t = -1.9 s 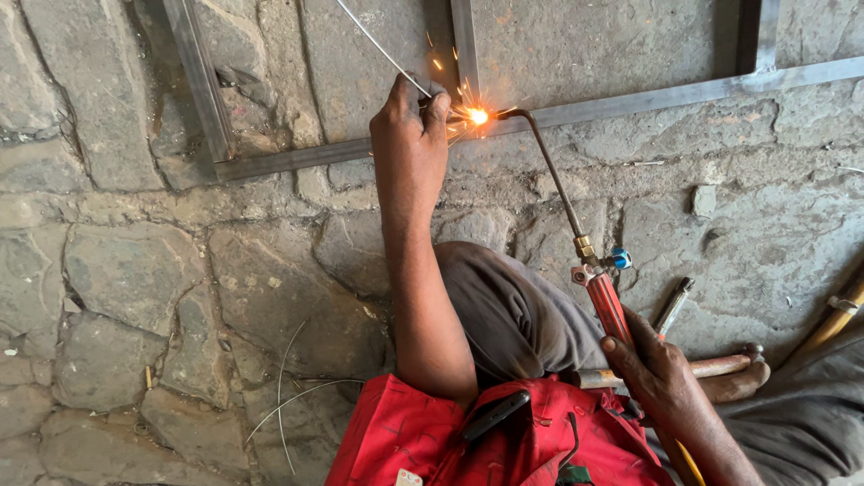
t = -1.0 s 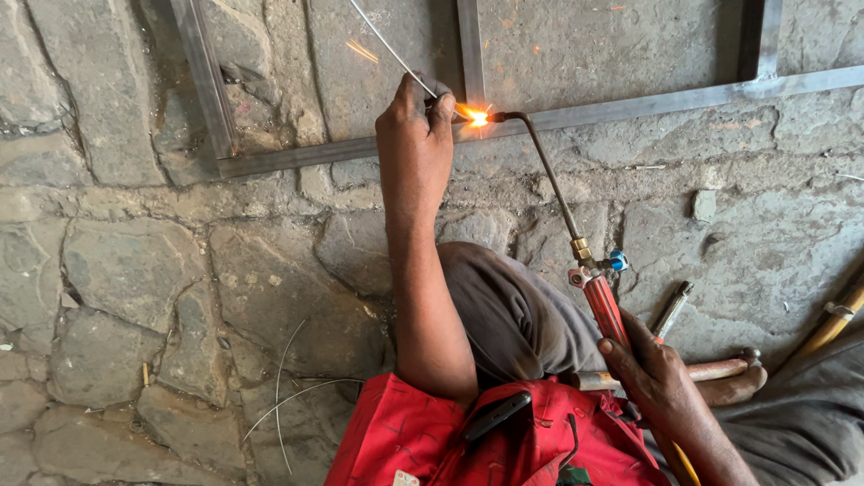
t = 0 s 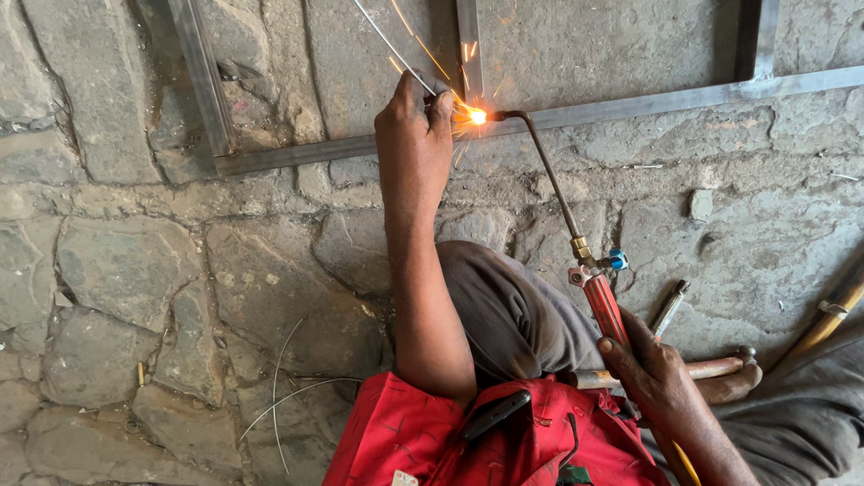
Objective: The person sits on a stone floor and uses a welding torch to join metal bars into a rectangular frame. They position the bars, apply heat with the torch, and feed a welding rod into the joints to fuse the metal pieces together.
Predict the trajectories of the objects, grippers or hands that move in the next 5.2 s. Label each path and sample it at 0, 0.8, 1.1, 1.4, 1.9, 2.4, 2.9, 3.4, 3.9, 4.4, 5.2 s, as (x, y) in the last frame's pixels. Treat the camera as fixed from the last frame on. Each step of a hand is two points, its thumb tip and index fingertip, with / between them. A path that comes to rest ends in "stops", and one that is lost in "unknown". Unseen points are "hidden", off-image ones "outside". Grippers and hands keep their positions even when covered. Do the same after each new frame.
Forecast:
left hand: (446, 93)/(438, 94) (448, 94)/(442, 95) (446, 94)/(440, 97) (443, 93)/(432, 95) (436, 93)/(417, 86) (437, 95)/(417, 84) (435, 92)/(415, 80) (435, 93)/(413, 77) (438, 93)/(419, 82) (437, 93)/(416, 76) (437, 92)/(414, 75)

